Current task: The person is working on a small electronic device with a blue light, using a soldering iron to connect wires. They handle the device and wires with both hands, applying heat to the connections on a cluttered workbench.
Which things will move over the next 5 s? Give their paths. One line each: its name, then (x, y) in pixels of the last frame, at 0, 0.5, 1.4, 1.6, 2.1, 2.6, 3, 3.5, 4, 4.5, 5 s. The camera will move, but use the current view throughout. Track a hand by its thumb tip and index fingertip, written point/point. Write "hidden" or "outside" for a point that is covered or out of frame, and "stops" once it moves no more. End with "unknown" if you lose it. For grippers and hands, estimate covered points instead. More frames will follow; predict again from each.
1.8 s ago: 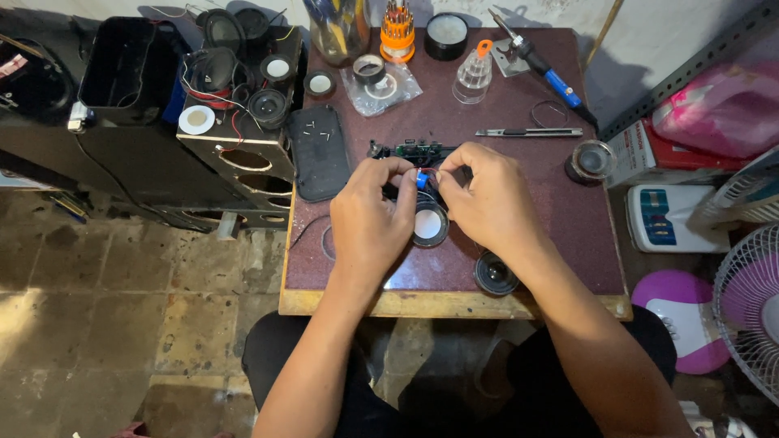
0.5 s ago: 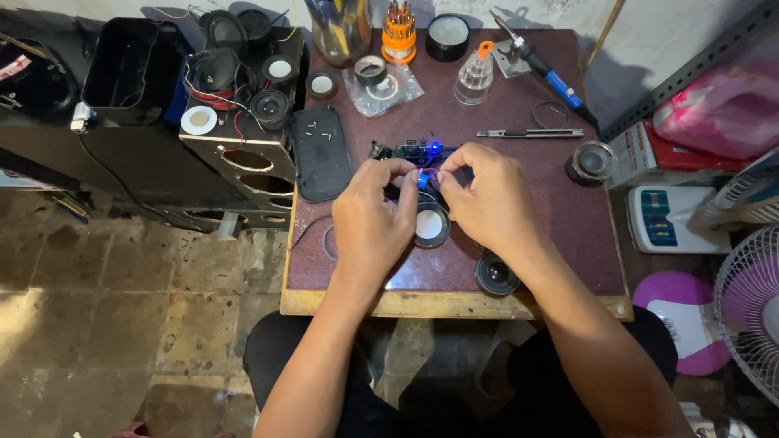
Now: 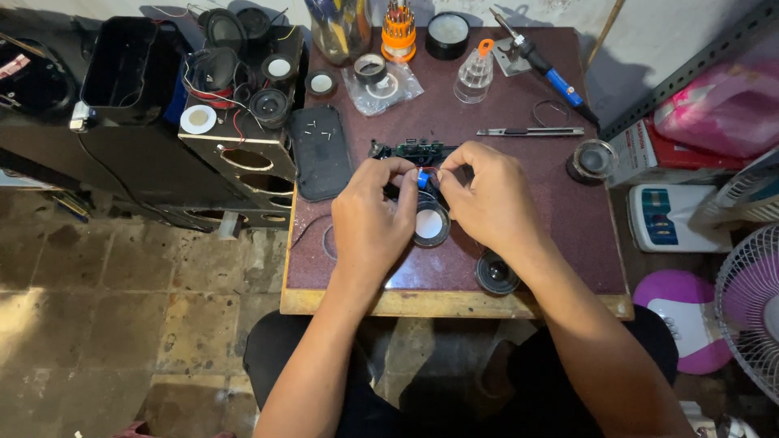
small round speaker with silver magnet back: (428, 223) (428, 223) (428, 223) (427, 224) (438, 242) (562, 213) (559, 237) stops
black cone speaker with red wire and white plug: (498, 273) (498, 273) (498, 273) (498, 273) (498, 273) (498, 273) (498, 273) (498, 273) (478, 279) (476, 258) (479, 260)
blue cylindrical battery with wires: (419, 179) (419, 178) (418, 179) (418, 177) (415, 178) (406, 175) (411, 179) (401, 173) stops
left hand: (410, 175)/(414, 170) (411, 176)/(414, 170) (404, 179)/(404, 173) (401, 176)/(403, 173) (400, 179)/(403, 177) (384, 170)/(387, 163) (401, 190)/(409, 155) (418, 211)/(426, 195) (420, 217)/(427, 249) (433, 209)/(439, 237) (436, 210)/(446, 210)
right hand: (447, 173)/(444, 172) (445, 175)/(445, 171) (446, 216)/(451, 195) (414, 247)/(437, 204) (425, 260)/(441, 223) (551, 229)/(567, 196) (546, 251)/(561, 219) (487, 229)/(492, 205) (459, 233)/(446, 231) (436, 242)/(429, 241) (462, 230)/(457, 230)

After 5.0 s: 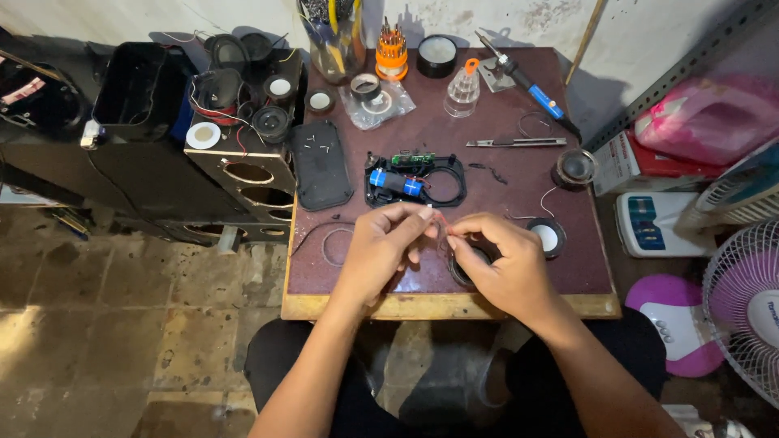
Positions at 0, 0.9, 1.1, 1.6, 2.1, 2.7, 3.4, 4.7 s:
black cone speaker with red wire and white plug: (470, 262) (425, 271) stops
left hand: (429, 215)/(438, 216) (394, 190)/(405, 186) (407, 198)/(412, 196) (410, 205)/(420, 211) (375, 199)/(388, 202) (406, 172)/(409, 160) (402, 173)/(406, 168) (404, 166)/(407, 169)
right hand: (453, 234)/(449, 233) (428, 226)/(422, 212) (459, 185)/(453, 173) (431, 169)/(431, 175) (423, 168)/(428, 174) (417, 161)/(416, 159) (426, 162)/(419, 148) (429, 167)/(423, 155)

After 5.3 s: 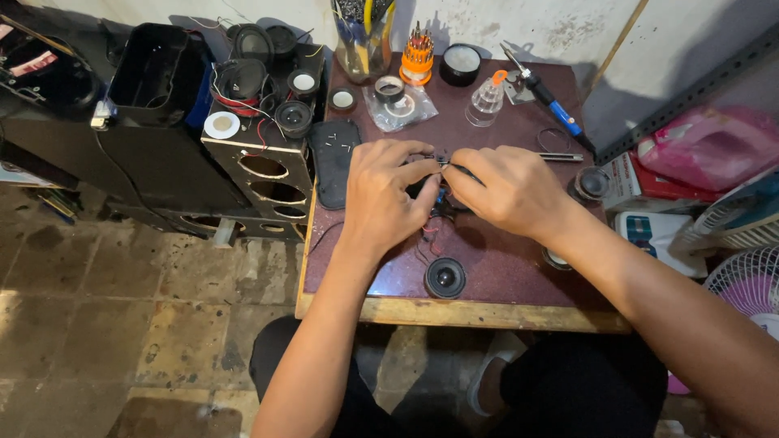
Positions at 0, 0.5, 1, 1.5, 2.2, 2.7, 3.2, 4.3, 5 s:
right hand: (451, 173)/(447, 169) (453, 178)/(453, 184) (457, 169)/(453, 168) (449, 177)/(458, 179) (457, 168)/(454, 169) (457, 174)/(452, 178) (460, 170)/(453, 166) (459, 166)/(457, 165) (455, 174)/(454, 176)

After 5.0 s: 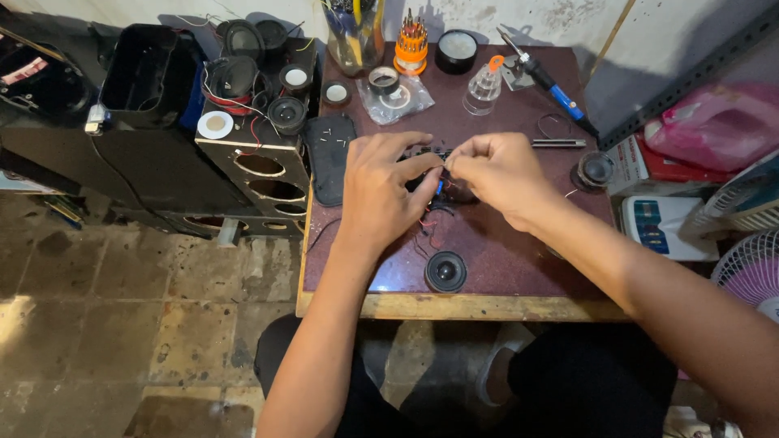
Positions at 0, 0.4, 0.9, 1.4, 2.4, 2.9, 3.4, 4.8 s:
blue cylindrical battery with wires: (433, 186) (434, 185) (434, 186) (434, 186) (425, 183) (418, 179) (422, 182) hidden
left hand: (438, 168)/(439, 167) (435, 165)/(438, 164) (434, 167)/(437, 165) (435, 166)/(436, 164) (428, 164)/(431, 162) (426, 171)/(426, 163) (426, 179)/(440, 160) (436, 182)/(444, 174)
right hand: (451, 166)/(451, 169) (457, 156)/(453, 156) (450, 158)/(458, 171) (451, 162)/(450, 156) (445, 181)/(454, 194) (409, 217)/(425, 219) (444, 231)/(431, 216) (459, 216)/(460, 213)

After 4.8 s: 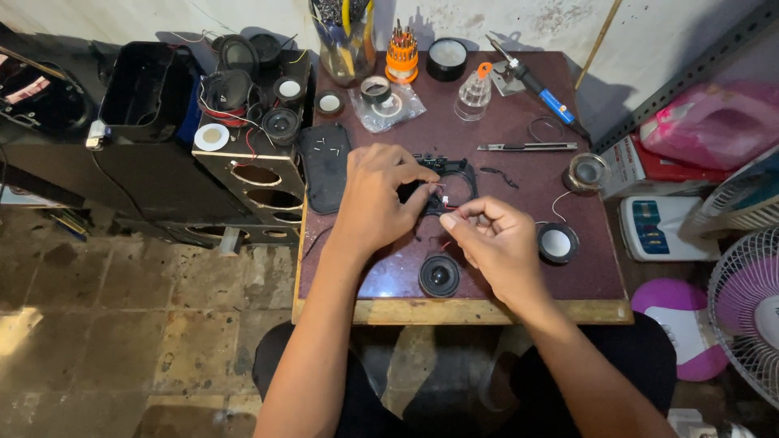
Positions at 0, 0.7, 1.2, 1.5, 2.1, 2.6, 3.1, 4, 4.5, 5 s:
right hand: (449, 222)/(451, 218) (444, 215)/(458, 214) (433, 211)/(451, 208) (437, 215)/(451, 203) (453, 200)/(455, 185) (452, 199)/(459, 185) (457, 195)/(460, 179) (452, 191)/(453, 179) stops

